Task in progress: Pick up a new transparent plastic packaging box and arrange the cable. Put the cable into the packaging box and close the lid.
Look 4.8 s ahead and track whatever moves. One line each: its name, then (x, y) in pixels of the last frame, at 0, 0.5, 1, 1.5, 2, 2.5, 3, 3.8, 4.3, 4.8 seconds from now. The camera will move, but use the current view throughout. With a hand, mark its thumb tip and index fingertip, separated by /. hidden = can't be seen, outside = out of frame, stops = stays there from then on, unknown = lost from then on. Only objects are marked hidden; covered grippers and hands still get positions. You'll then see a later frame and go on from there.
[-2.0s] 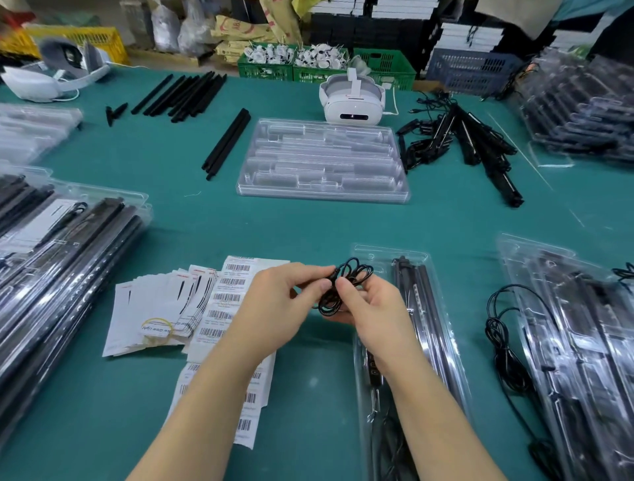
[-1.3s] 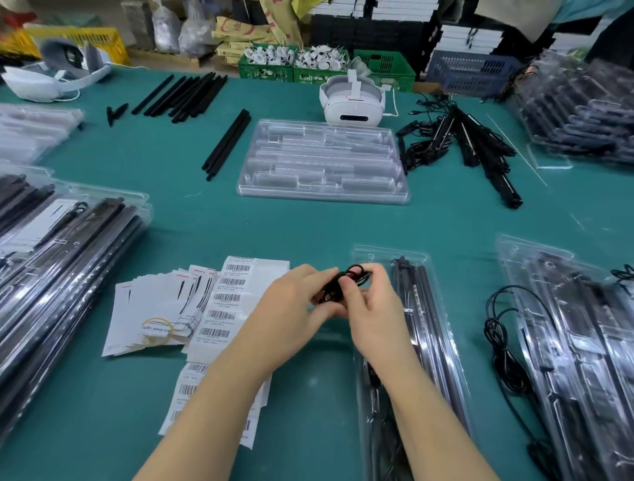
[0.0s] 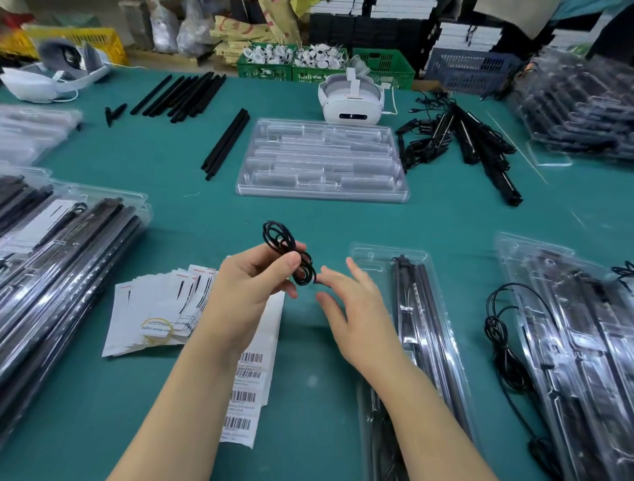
coiled black cable: (289, 253) (289, 248) (289, 257) (311, 286) (328, 289) (324, 287) (330, 297) (344, 281) (350, 282) (360, 287)
left hand: (296, 257)/(306, 248) (299, 255)/(301, 244) (292, 259)/(304, 257) (313, 284)/(326, 295) (314, 295)/(322, 303) (319, 291)/(330, 287) (338, 301)/(338, 301) (347, 286)/(353, 282) (352, 292)/(337, 280) (341, 283)/(349, 287)
right hand: (321, 290)/(313, 277) (315, 288)/(308, 293) (315, 287)/(308, 288) (337, 279)/(325, 272) (327, 294)/(323, 288) (334, 293)/(358, 260) (348, 304)/(368, 261) (352, 302)/(373, 259) (350, 300)/(373, 259) (346, 299)/(370, 261)

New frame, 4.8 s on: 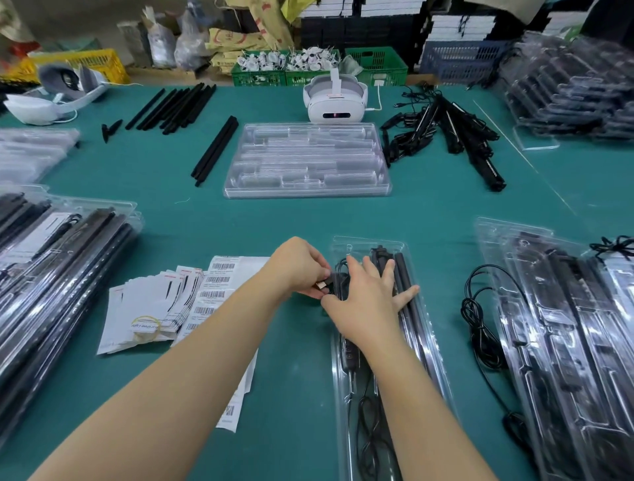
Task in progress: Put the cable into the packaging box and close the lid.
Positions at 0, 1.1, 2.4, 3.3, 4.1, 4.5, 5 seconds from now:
coiled black cable: (340, 278) (339, 285) (344, 287) stops
left hand: (322, 275)/(329, 278) (332, 281)/(332, 279) (338, 292)/(325, 293) (326, 316)/(328, 300) (305, 277)/(302, 288) (185, 291)/(163, 267) (171, 270)/(157, 255)
right hand: (326, 290)/(350, 253) (336, 294)/(351, 255) (330, 302)/(347, 268) (349, 289)/(346, 263) (319, 311)/(347, 264) (322, 309)/(347, 263) (325, 309)/(348, 263)

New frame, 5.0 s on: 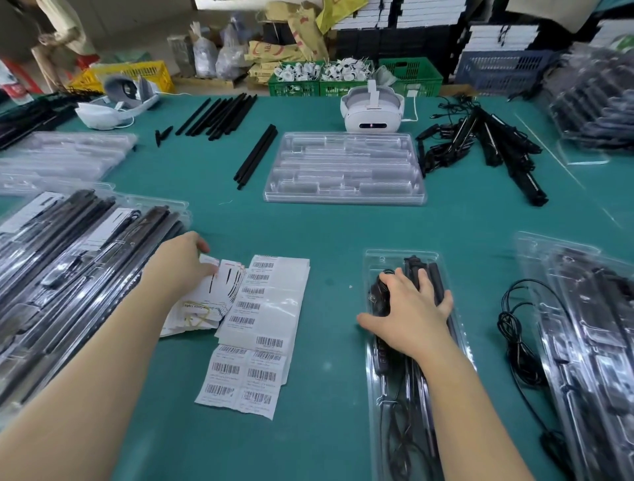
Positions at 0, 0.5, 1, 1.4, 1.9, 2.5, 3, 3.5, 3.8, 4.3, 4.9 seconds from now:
white instruction card: hidden (202, 276) (203, 273) (202, 232) (346, 293) (353, 292) (358, 286) (357, 291) (354, 292) (357, 291) (369, 288)
left hand: (216, 266)/(205, 251) (217, 255)/(213, 250) (205, 253)/(201, 249) (198, 209)/(195, 204) (333, 287)/(347, 275) (356, 284)/(361, 278) (347, 291)/(363, 281) (360, 285)/(361, 275) (347, 292)/(362, 276) (346, 293)/(361, 281) (364, 279)/(372, 275)

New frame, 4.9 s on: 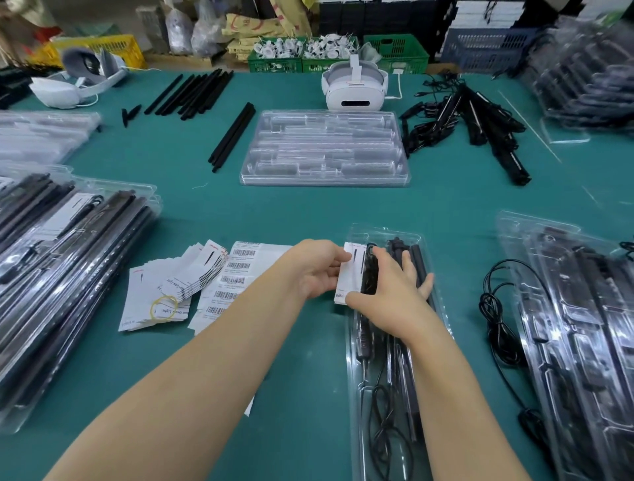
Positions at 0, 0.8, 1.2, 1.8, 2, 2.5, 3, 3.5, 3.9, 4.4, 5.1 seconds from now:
clear plastic package with black rods: (401, 346) (401, 346) (401, 345) (402, 346) (401, 347) (401, 346) (399, 346) (387, 336) (387, 328) (384, 332) (368, 303)
white instruction card: (351, 273) (357, 275) (363, 272) (366, 274) (365, 276) (365, 276) (362, 274) (345, 268) (343, 262) (340, 265) (321, 238)
left hand: (345, 264)/(354, 259) (353, 255)/(358, 259) (350, 254)/(353, 253) (335, 246)/(345, 249) (330, 242)/(330, 235) (361, 266)/(344, 251) (359, 267)/(340, 244) (353, 239)/(331, 242) (352, 233)/(345, 238) (346, 237)/(340, 237) (307, 201)/(300, 203)
right hand: (348, 294)/(367, 248) (341, 301)/(368, 246) (340, 300)/(370, 244) (334, 301)/(370, 247) (328, 305)/(370, 247) (330, 307)/(373, 250) (334, 301)/(369, 252) (324, 306)/(353, 246) (322, 302)/(355, 239) (320, 301)/(351, 241) (305, 295)/(343, 275)

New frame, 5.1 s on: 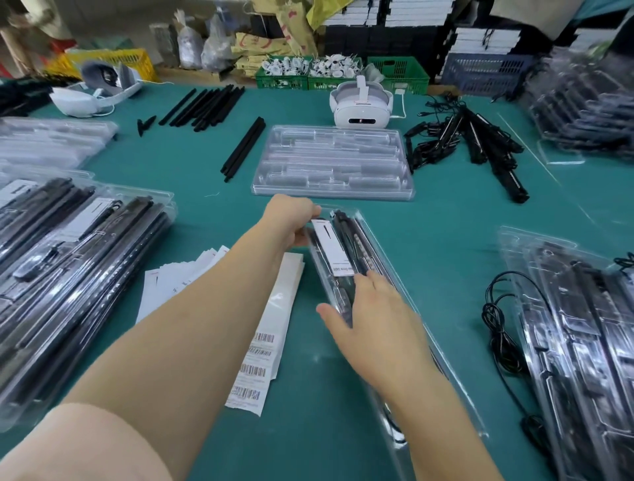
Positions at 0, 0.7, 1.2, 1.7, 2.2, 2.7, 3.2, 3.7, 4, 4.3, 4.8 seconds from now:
coiled black cable: hidden (403, 165) (396, 215) (392, 224) (384, 225) (390, 231) (387, 236) stops
clear plastic package with black rods: (376, 309) (413, 268) (374, 293) (369, 298) (361, 298) (371, 299) (377, 301) stops
white instruction card: (332, 247) (407, 181) (399, 228) (394, 235) (384, 238) (390, 242) (387, 246) stops
sheet of barcode labels: (269, 332) (269, 332) (269, 332) (269, 332) (269, 332) (269, 332) (254, 323) (271, 326) (271, 330) (272, 329) (277, 326)
left hand: (318, 211)/(311, 213) (363, 228)/(360, 237) (367, 280)/(355, 262) (363, 279)/(354, 261) (352, 268)/(332, 250) (283, 285)/(296, 270) (243, 327)/(253, 308) (267, 312)/(270, 289) (272, 311)/(272, 305) (272, 311)/(271, 307) (266, 325)/(269, 319)
right hand: (319, 299)/(353, 281) (419, 244)/(403, 228) (386, 281)/(384, 275) (382, 284)/(383, 275) (383, 271)/(380, 275) (396, 266)/(406, 261) (387, 271)/(384, 264) (286, 304)/(286, 288) (284, 311)/(283, 300) (285, 307)/(285, 307) (304, 286)/(297, 292)

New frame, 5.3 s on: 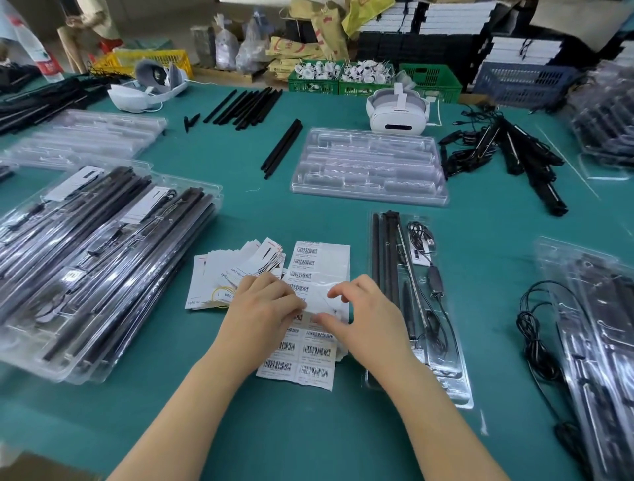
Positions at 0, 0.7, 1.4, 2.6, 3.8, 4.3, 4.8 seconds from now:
small barcode sticker: (319, 319) (357, 274) (415, 327) (442, 348) (437, 346) (438, 342) (439, 348)
left hand: (294, 314)/(300, 307) (313, 278)/(331, 285) (419, 304)/(423, 309) (451, 344)/(445, 328) (449, 324)/(446, 305) (457, 362)/(445, 301) (446, 317)/(445, 297)
right hand: (312, 312)/(327, 298) (365, 291)/(357, 277) (422, 321)/(431, 293) (420, 367)/(455, 307) (421, 368)/(458, 306) (469, 343)/(465, 312) (471, 327)/(472, 315)

